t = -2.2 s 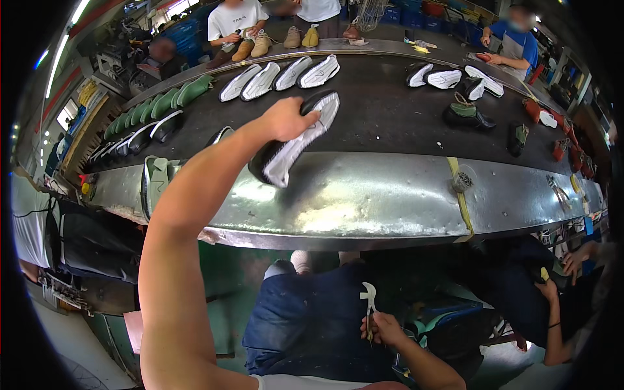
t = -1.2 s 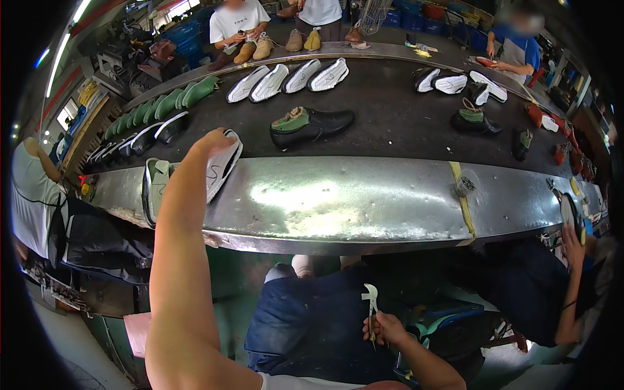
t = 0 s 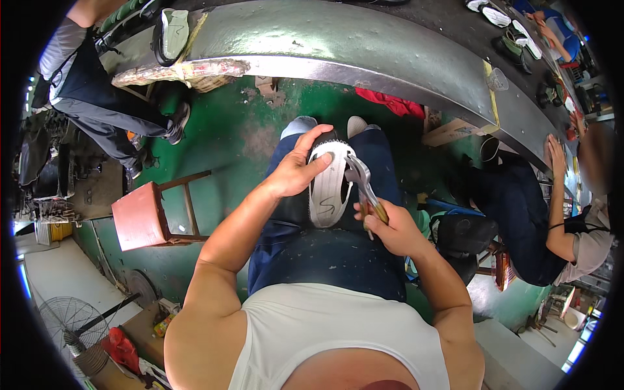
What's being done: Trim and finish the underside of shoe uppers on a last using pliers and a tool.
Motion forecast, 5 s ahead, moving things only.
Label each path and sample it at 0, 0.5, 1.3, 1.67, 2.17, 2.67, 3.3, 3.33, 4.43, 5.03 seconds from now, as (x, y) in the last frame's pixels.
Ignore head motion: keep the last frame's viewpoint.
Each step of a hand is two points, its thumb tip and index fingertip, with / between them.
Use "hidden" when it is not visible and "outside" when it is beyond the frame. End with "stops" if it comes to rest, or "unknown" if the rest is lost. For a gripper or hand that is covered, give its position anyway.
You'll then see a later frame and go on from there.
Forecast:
metal lasting pliers: (364, 188) (405, 145) (357, 179) (354, 167) (356, 153) (377, 213) (373, 191) stops
black shoe on green last: (330, 180) (329, 187) (330, 185) (329, 182) (332, 177) (346, 157) (364, 206) (364, 207) (365, 176) (363, 173)
left hand: (329, 159)/(329, 130) (331, 153)/(331, 129) (328, 150)/(328, 127) (328, 142)/(330, 123) (333, 139)/(336, 126) (332, 139)/(327, 102) (354, 177)/(356, 158) (352, 177)/(359, 164) (362, 197)/(364, 151) (359, 193)/(362, 166)
right hand: (367, 218)/(361, 206) (395, 154)/(381, 149) (356, 197)/(347, 195) (367, 169)/(351, 173) (363, 173)/(363, 174) (378, 221)/(378, 196) (367, 193)/(349, 196) (367, 194)/(349, 197) (380, 166)/(383, 163) (381, 155)/(370, 144)

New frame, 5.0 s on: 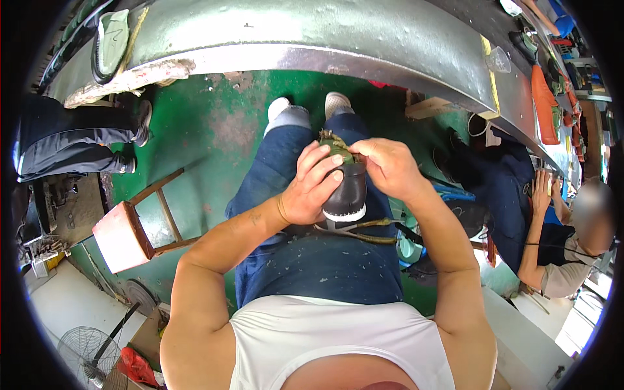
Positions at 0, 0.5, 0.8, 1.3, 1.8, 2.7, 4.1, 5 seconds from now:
metal lasting pliers: (353, 230) (353, 230) (353, 230) (353, 230) (353, 230) (363, 241) (354, 214) (365, 177)
black shoe on green last: (344, 180) (348, 185) (348, 186) (345, 180) (347, 171) (326, 178) (341, 183) (340, 180)
left hand: (342, 198)/(343, 175) (339, 200)/(350, 196) (344, 205)/(353, 205) (341, 203)/(349, 199) (345, 193)/(345, 166) (337, 171)/(333, 147) (324, 214)/(319, 159) (329, 178)/(334, 152)
right hand: (365, 154)/(350, 143) (370, 191)/(370, 158) (358, 211)/(367, 183) (362, 194)/(351, 156) (349, 206)/(346, 138) (377, 241)/(376, 211) (364, 222)/(367, 210) (374, 197)/(377, 184)

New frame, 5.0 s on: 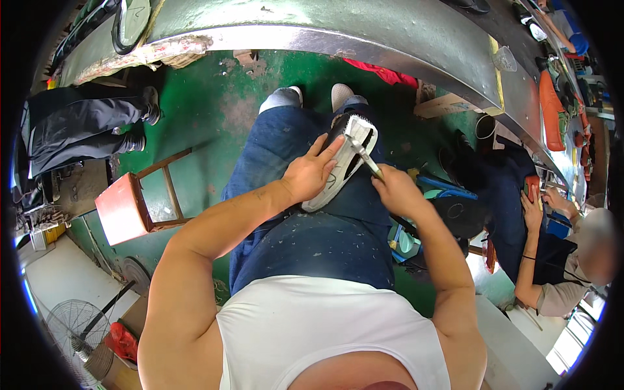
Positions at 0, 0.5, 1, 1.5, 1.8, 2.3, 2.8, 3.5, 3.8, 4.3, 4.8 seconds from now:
metal lasting pliers: (365, 157) (360, 140) (388, 167) (384, 172) (363, 174) (363, 162) (374, 155) (361, 155) (356, 168) (368, 170) (392, 130)
black shoe on green last: (341, 163) (338, 158) (343, 145) (340, 156) (340, 156) (340, 159) (344, 158) (340, 162) (344, 157) (342, 160) (337, 158)
left hand: (330, 160)/(337, 134) (318, 163)/(309, 146) (313, 177)/(316, 124) (342, 156)/(343, 120) (331, 148)/(323, 145) (330, 144)/(322, 150) (334, 145)/(326, 151) (330, 131)/(345, 138) (346, 132)/(342, 128) (352, 136)/(349, 133) (350, 138)/(339, 132)
right hand: (375, 182)/(378, 170) (364, 158)/(372, 159) (376, 188)/(375, 185) (381, 194)/(380, 189) (367, 198)/(366, 195) (368, 187)/(368, 180) (392, 176)/(394, 169) (370, 171)/(378, 172) (351, 183)/(353, 187) (370, 180)/(361, 188) (393, 145)/(391, 160)

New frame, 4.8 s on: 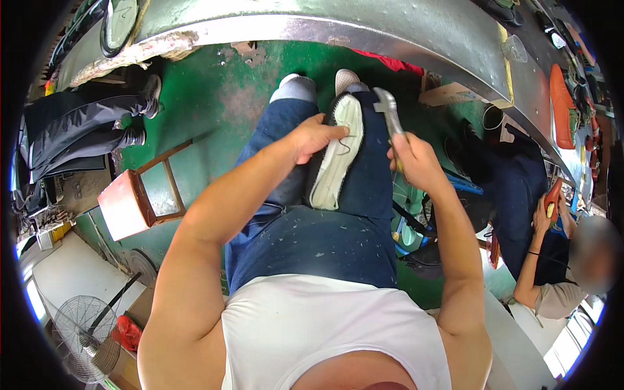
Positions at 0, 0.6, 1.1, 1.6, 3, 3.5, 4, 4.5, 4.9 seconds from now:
metal lasting pliers: (392, 122) (373, 162) (351, 177) (360, 191) (368, 171) (431, 113) outside outside outside
black shoe on green last: (335, 151) (337, 157) (340, 156) (342, 157) (343, 152) (295, 125) outside outside outside
left hand: (347, 130)/(338, 123) (349, 131)/(343, 127) (356, 134)/(345, 126) (349, 153)/(338, 127) (341, 168)/(322, 134) (288, 85)/(305, 89) outside outside outside
right hand: (393, 138)/(391, 153) (371, 173)/(365, 186) (367, 194)/(376, 181) (367, 212)/(373, 205) (367, 193)/(371, 202) (432, 139)/(434, 127) outside outside outside

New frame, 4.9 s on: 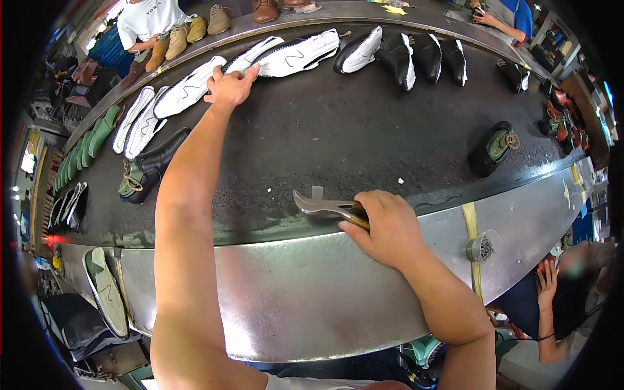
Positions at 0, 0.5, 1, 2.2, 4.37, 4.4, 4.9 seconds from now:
metal lasting pliers: (330, 208) (324, 209) (317, 205) (303, 206) (361, 381) (358, 385) outside
black shoe with white underside: (297, 55) (303, 52) (284, 85) (277, 130) (159, 290) stops
black shoe with white underside: (252, 57) (244, 72) (243, 74) (243, 74) (248, 383) outside outside
left hand: (257, 66)/(239, 74) (297, 72)/(272, 49) (254, 101)/(233, 88) (245, 125)/(237, 121) (260, 372)/(247, 329) (270, 386)/(255, 349) outside/(296, 382)
right hand: (346, 225)/(360, 201) (341, 226)/(355, 203) (332, 227)/(346, 203) (319, 226)/(334, 202) outside/(354, 384) outside/(350, 386) outside

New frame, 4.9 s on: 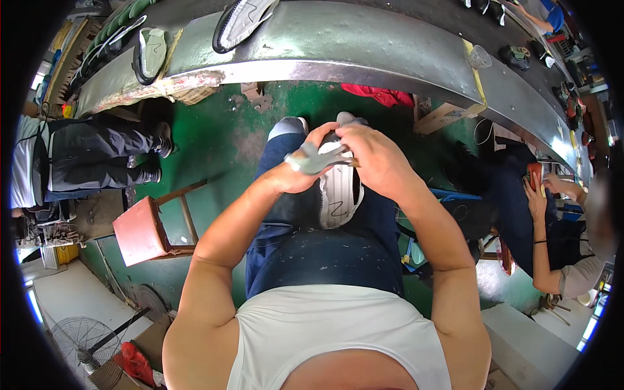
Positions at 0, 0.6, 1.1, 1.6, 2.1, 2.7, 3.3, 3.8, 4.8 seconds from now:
metal lasting pliers: (322, 159) (331, 159) (364, 151) (355, 163) (355, 160) (375, 160) (378, 162) (385, 171) (364, 169)
black shoe with white underside: (339, 185) (342, 182) (332, 174) (335, 174) (336, 172) (345, 172) (347, 175) (351, 176) (353, 172)
left hand: (337, 163)/(339, 124) (348, 151)/(346, 125) (328, 138)/(331, 121) (331, 141)/(335, 123) (331, 135)/(335, 121) (326, 152)/(351, 119) (313, 132)/(324, 141) (338, 182)/(345, 169) (336, 173)/(331, 153)
right hand: (354, 152)/(349, 139) (358, 140)/(352, 128) (361, 170)/(363, 170) (353, 181)/(354, 182) (366, 189)/(373, 184) (357, 177)/(366, 172) (363, 189)/(364, 177) (375, 191)/(382, 179) (381, 187)/(383, 170)

